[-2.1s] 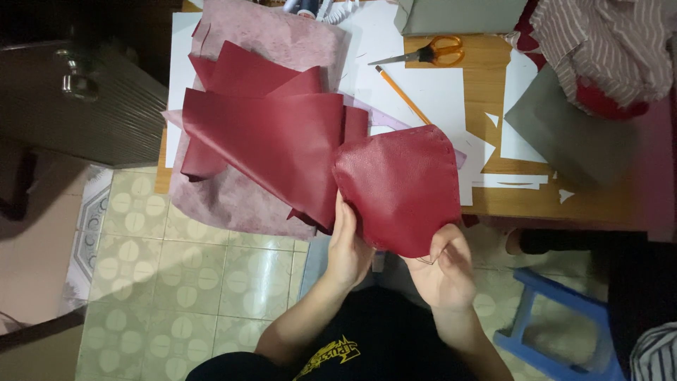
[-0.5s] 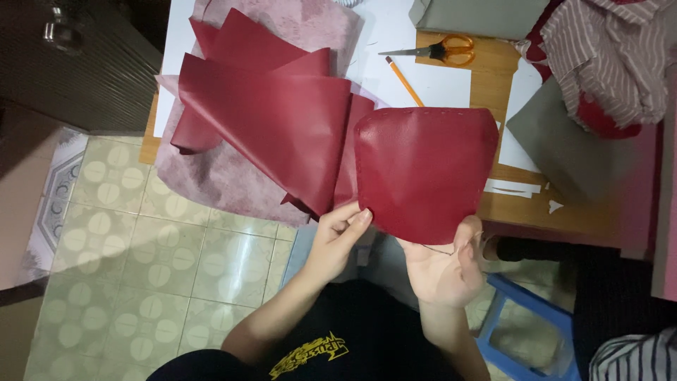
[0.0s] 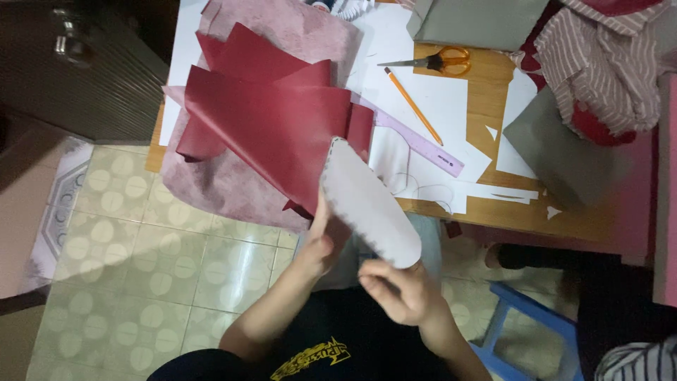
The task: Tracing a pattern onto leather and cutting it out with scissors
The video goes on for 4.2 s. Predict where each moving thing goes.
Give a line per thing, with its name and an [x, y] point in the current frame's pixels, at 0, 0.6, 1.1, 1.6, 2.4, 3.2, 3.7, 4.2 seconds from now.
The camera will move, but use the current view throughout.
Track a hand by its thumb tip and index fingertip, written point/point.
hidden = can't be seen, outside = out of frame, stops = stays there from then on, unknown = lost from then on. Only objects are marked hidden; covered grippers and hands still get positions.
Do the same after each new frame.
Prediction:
stitched red leather piece with white backing: [368, 203] [349, 212] [319, 165] [312, 159] [333, 187] [348, 203] [383, 169] [385, 206]
sewing needle with dark thread: hidden hidden hidden hidden hidden [423, 255] [471, 204] [456, 222]
left hand: [323, 247]/[341, 163] [309, 217]/[352, 160] [267, 158]/[340, 127] [250, 158]/[334, 120] [275, 191]/[324, 129] [333, 200]/[298, 139] [336, 182]/[330, 171] [367, 239]/[370, 223]
right hand: [366, 281]/[362, 276] [345, 287]/[343, 283] [386, 310]/[379, 304] [404, 318]/[404, 321] [420, 288]/[413, 279] [438, 254]/[432, 249] [465, 219]/[458, 216] [466, 223]/[464, 225]

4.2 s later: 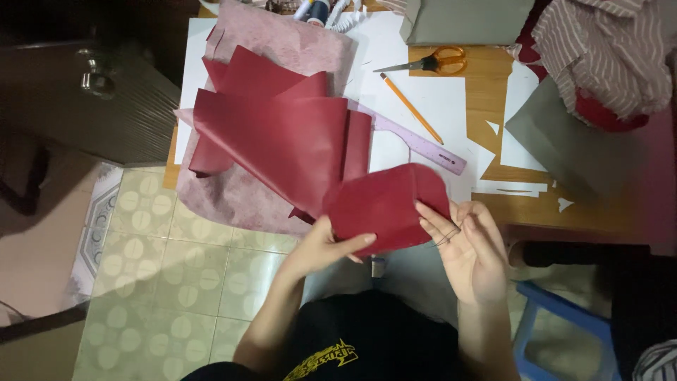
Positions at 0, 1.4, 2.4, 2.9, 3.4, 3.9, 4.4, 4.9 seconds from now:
stitched red leather piece with white backing: [387, 208] [416, 216] [423, 236] [424, 229] [417, 215] [408, 88] [409, 54] [409, 45]
left hand: [371, 241]/[374, 226] [367, 219]/[379, 199] [362, 234]/[374, 207] [407, 309]/[429, 188] [405, 220]/[392, 138] [392, 64]/[392, 56] [387, 32]/[388, 23] [375, 31]/[376, 23]
right hand: [468, 220]/[467, 222] [410, 275]/[405, 262] [424, 310]/[420, 295] [493, 205]/[480, 207] [479, 175]/[471, 172] [457, 65]/[457, 62] [450, 52]/[450, 49] [462, 55]/[465, 48]

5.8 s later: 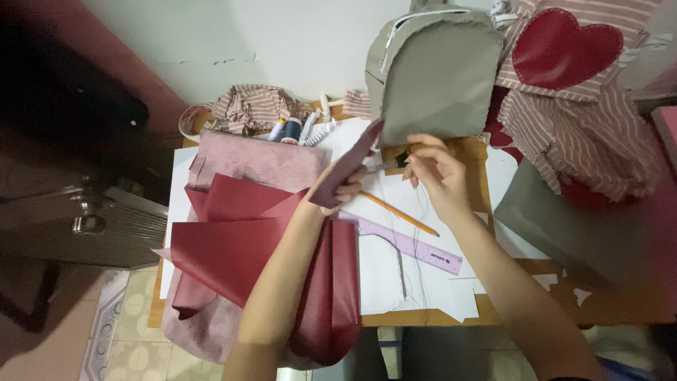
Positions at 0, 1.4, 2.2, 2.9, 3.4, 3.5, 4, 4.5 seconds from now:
stitched red leather piece with white backing: [346, 165] [380, 184] [490, 222] [470, 231] [388, 211] [381, 212] [370, 212] [371, 211]
left hand: [347, 157]/[372, 154] [369, 157]/[369, 146] [500, 182]/[503, 184] [476, 193]/[481, 192] [387, 178]/[390, 170] [381, 178]/[383, 170] [369, 179]/[371, 171] [370, 177]/[373, 168]
right hand: [413, 159]/[408, 157] [406, 159]/[410, 158] [532, 195]/[537, 194] [526, 197]/[530, 198] [423, 171]/[425, 168] [412, 174]/[414, 172] [398, 179]/[403, 190] [399, 178]/[405, 194]

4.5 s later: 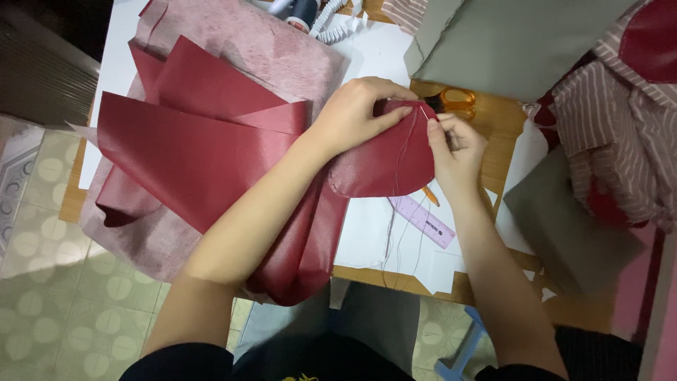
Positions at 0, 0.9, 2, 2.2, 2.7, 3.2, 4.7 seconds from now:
left hand: [409, 109]/[416, 99] [404, 113]/[410, 105] [405, 113]/[409, 108] [407, 114]/[408, 111] [408, 116]/[409, 112] [409, 116]/[410, 113] [407, 104]/[404, 99]
right hand: [431, 121]/[430, 142] [429, 121]/[428, 142] [430, 122]/[430, 142] [430, 123]/[431, 143] [431, 123]/[431, 145] [429, 123]/[430, 145] [430, 124]/[436, 115]

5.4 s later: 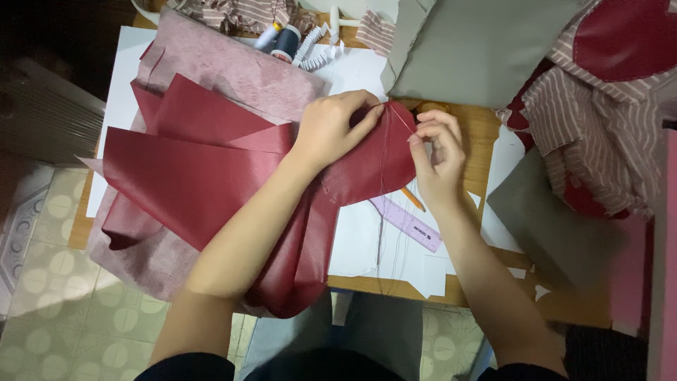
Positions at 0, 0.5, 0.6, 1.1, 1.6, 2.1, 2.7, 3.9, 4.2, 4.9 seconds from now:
left hand: [378, 110]/[378, 107] [381, 115]/[381, 111] [383, 115]/[381, 112] [384, 119]/[385, 116] [387, 121]/[389, 118] [395, 126]/[391, 129] [395, 125]/[396, 122] stops
right hand: [414, 134]/[416, 140] [406, 134]/[414, 121] [408, 132]/[410, 128] [411, 134]/[412, 139] [414, 133]/[415, 139] [412, 135]/[414, 139] [417, 131]/[408, 136] stops

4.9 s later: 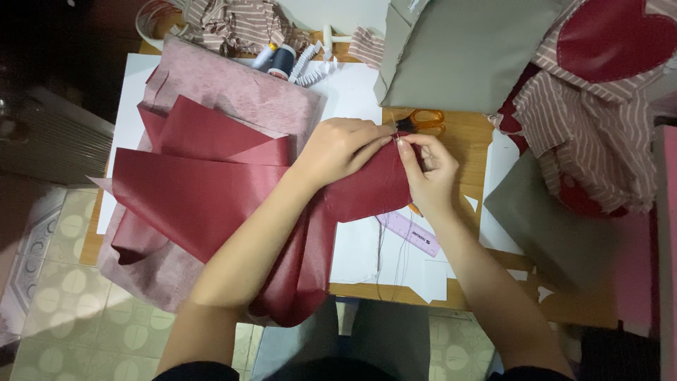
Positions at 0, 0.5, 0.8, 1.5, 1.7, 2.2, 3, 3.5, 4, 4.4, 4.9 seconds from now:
stitched red leather piece with white backing: [370, 178] [370, 177] [370, 176] [370, 178] [370, 179] [370, 179] [369, 181] [374, 180] [378, 190] [379, 191] [384, 189]
sewing needle with dark thread: [397, 132] [397, 133] [391, 130] [389, 132] [389, 133] [389, 134] hidden hidden [387, 142] [389, 141] [395, 138]
left hand: [385, 138]/[392, 134] [385, 136]/[391, 132] [383, 133]/[386, 128] [389, 143]/[387, 132] [389, 144]/[388, 134] [390, 144]/[389, 134] [385, 141]/[388, 138] [384, 143]/[389, 136] [389, 156]/[393, 152] [389, 156]/[396, 151] [397, 154]/[406, 148]
right hand: [402, 144]/[403, 140] [401, 143]/[403, 139] [400, 143]/[400, 131] [398, 146]/[398, 134] [396, 144]/[399, 132] [397, 145]/[400, 134] [394, 146]/[397, 136] [416, 133]/[401, 131] [397, 145]/[390, 141] [394, 143]/[390, 144] [406, 141]/[403, 148]

